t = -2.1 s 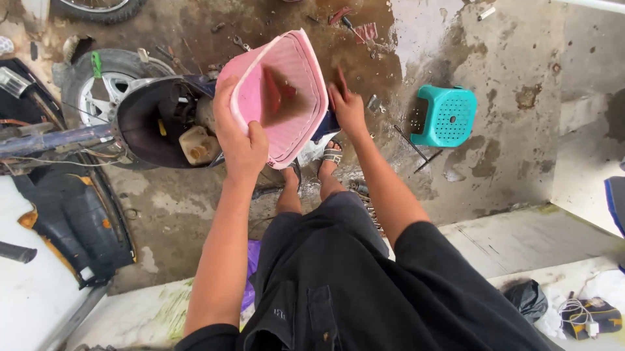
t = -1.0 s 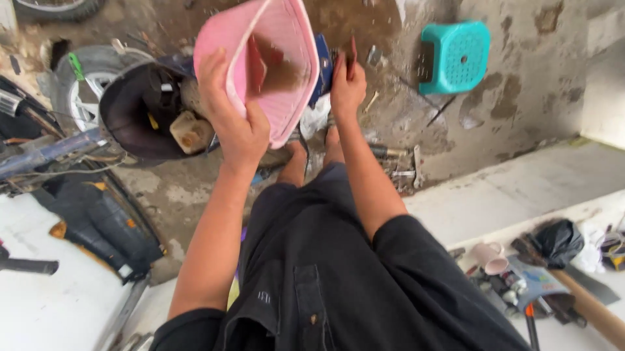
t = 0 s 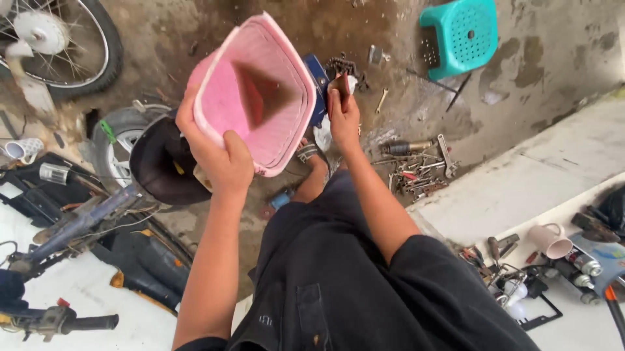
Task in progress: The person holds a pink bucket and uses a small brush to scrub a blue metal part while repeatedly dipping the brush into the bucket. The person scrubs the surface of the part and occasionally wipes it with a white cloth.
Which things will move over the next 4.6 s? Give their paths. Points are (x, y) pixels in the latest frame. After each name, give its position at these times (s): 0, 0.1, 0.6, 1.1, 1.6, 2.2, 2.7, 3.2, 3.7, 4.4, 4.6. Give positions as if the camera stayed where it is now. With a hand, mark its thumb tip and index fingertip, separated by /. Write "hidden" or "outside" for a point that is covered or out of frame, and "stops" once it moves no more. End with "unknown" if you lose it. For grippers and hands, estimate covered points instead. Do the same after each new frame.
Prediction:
pink plastic bucket: (254, 95) (254, 100) (252, 92) (252, 97) (253, 97) (256, 98) (262, 99) (264, 104) (270, 105) (271, 100) (261, 96)
reddish-brown piece of sandpaper: (341, 85) (331, 78) (336, 91) (340, 100) (327, 80) (327, 81) (332, 93) (323, 81) (331, 94) stops
left hand: (222, 139)/(194, 93) (223, 144)/(196, 97) (219, 135)/(191, 91) (225, 142)/(200, 93) (226, 137)/(203, 88) (228, 137)/(205, 88) (233, 133)/(213, 84) (229, 130)/(206, 82) (232, 139)/(211, 90) (239, 136)/(216, 91) (234, 126)/(209, 87)
right hand: (334, 91)/(333, 84) (328, 79)/(337, 59) (326, 93)/(349, 66) (326, 103)/(349, 75) (315, 83)/(338, 55) (315, 82)/(336, 55) (322, 99)/(339, 78) (315, 84)/(330, 67) (323, 98)/(337, 82) (321, 95)/(332, 78) (323, 96)/(333, 78)

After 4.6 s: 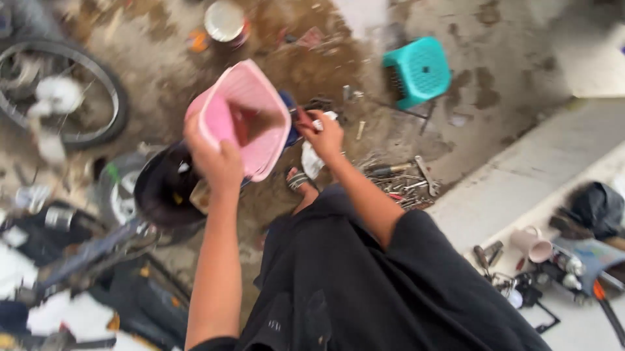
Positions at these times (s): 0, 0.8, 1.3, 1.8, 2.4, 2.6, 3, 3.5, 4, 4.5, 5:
reddish-brown piece of sandpaper: (305, 119) (305, 115) (304, 112) (307, 116) (309, 113) (317, 114) (314, 118) (311, 114) (305, 105) (305, 113) (313, 123)
left hand: (221, 144)/(201, 114) (221, 143)/(209, 107) (217, 140)/(202, 106) (218, 141)/(205, 106) (212, 139)/(202, 100) (212, 141)/(200, 104) (211, 136)/(202, 98) (215, 132)/(203, 95) (218, 137)/(204, 100) (228, 152)/(213, 112) (228, 152)/(212, 112)
right hand: (299, 124)/(307, 109) (299, 117)/(302, 109) (296, 114)/(303, 107) (299, 116)/(306, 106) (299, 112)/(299, 120) (306, 112)/(308, 130) (306, 116)/(305, 131) (301, 113)/(312, 139) (297, 107)/(295, 122) (301, 117)/(298, 115) (308, 127)/(307, 123)

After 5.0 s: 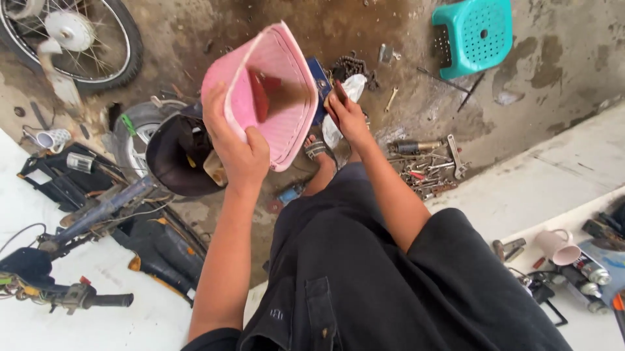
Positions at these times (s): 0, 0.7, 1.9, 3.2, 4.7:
pink plastic bucket: (262, 95) (263, 93) (256, 110) (290, 45) (299, 45)
reddish-brown piece of sandpaper: (340, 93) (367, 98) (375, 127) hidden hidden
left hand: (243, 135)/(226, 89) (237, 129)/(217, 83) (221, 146)/(192, 110) (248, 64)/(268, 21) (255, 63)/(281, 40)
right hand: (334, 98)/(333, 92) (361, 96)/(357, 101) (369, 142)/(370, 135) (372, 83)/(353, 96) (366, 65)/(342, 75)

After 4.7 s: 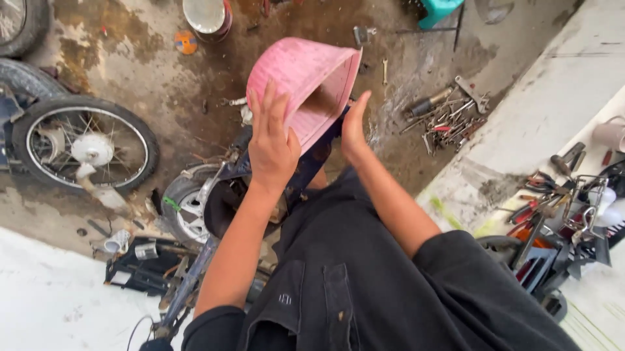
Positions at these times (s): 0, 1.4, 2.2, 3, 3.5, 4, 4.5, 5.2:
pink plastic bucket: (304, 90) (282, 91) (286, 89) (284, 83) (286, 82) (292, 81) stops
reddish-brown piece of sandpaper: hidden (354, 114) (356, 108) (352, 109) (352, 103) (352, 98) (347, 113) hidden
left hand: (275, 122)/(288, 94) (240, 128)/(226, 89) (246, 128)/(231, 90) (247, 123)/(230, 85) (251, 122)/(233, 87) (258, 121)/(239, 84) (259, 123)/(242, 89) (262, 122)/(246, 86)
right hand: (368, 76)/(343, 87) (321, 92)/(354, 83) (314, 94)/(356, 82) (370, 91)/(347, 99) (359, 84)/(345, 100) (341, 88)/(350, 90) (356, 110)/(362, 102) (329, 129)/(329, 128)

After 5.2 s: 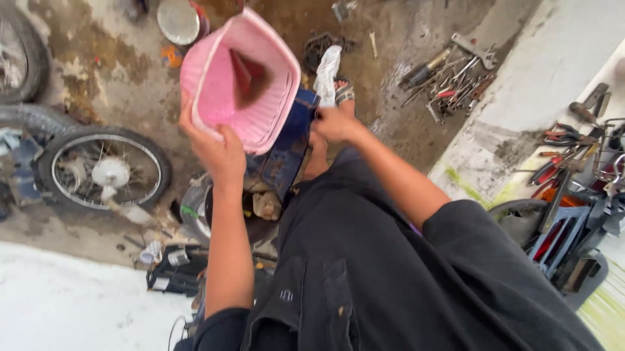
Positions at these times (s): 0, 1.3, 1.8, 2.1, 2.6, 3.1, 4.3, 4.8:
pink plastic bucket: (241, 81) (242, 88) (241, 88) (241, 88) (241, 81) (259, 82) (249, 99) (242, 99)
left hand: (219, 129)/(192, 98) (216, 125)/(193, 94) (215, 123)/(191, 92) (216, 123)/(194, 94) (221, 122)/(200, 96) (235, 124)/(229, 96) (223, 137)/(212, 113) (221, 132)/(208, 109)
right hand: (307, 121)/(309, 120) (319, 107)/(315, 103) (321, 105)/(316, 106) (322, 106)/(319, 105) (324, 111)/(319, 105) (326, 113)/(317, 107) (317, 110)/(311, 110) (310, 103)/(306, 98)

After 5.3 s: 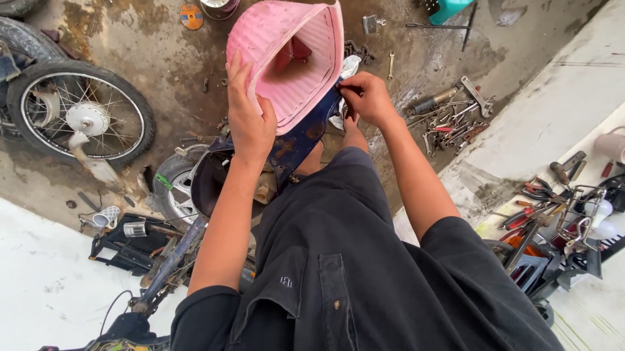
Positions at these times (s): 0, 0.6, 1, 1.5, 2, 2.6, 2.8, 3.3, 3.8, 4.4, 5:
pink plastic bucket: (286, 61) (288, 63) (288, 62) (286, 56) (275, 59) (250, 73) (244, 88) (248, 129) (245, 151) (253, 148) (260, 125)
reddish-brown piece of sandpaper: (351, 105) hidden hidden hidden hidden hidden hidden (349, 100) (354, 80) (340, 74) (344, 87)
left hand: (254, 96)/(251, 63) (255, 93)/(249, 59) (254, 94)/(249, 62) (254, 94)/(248, 60) (242, 91)/(230, 57) (224, 112)/(203, 83) (223, 130)/(201, 104) (245, 174)/(216, 160) (250, 185)/(222, 175) (248, 179)/(221, 166) (249, 157)/(227, 139)
right hand: (342, 89)/(339, 85) (339, 91)/(336, 87) (344, 104)/(342, 102) (343, 98)/(340, 93) (337, 88)/(334, 92) (332, 78)/(328, 81) (338, 83)/(345, 88) (335, 80)/(348, 86) (329, 63)/(321, 63) (311, 56)/(309, 56) (324, 71)/(329, 68)

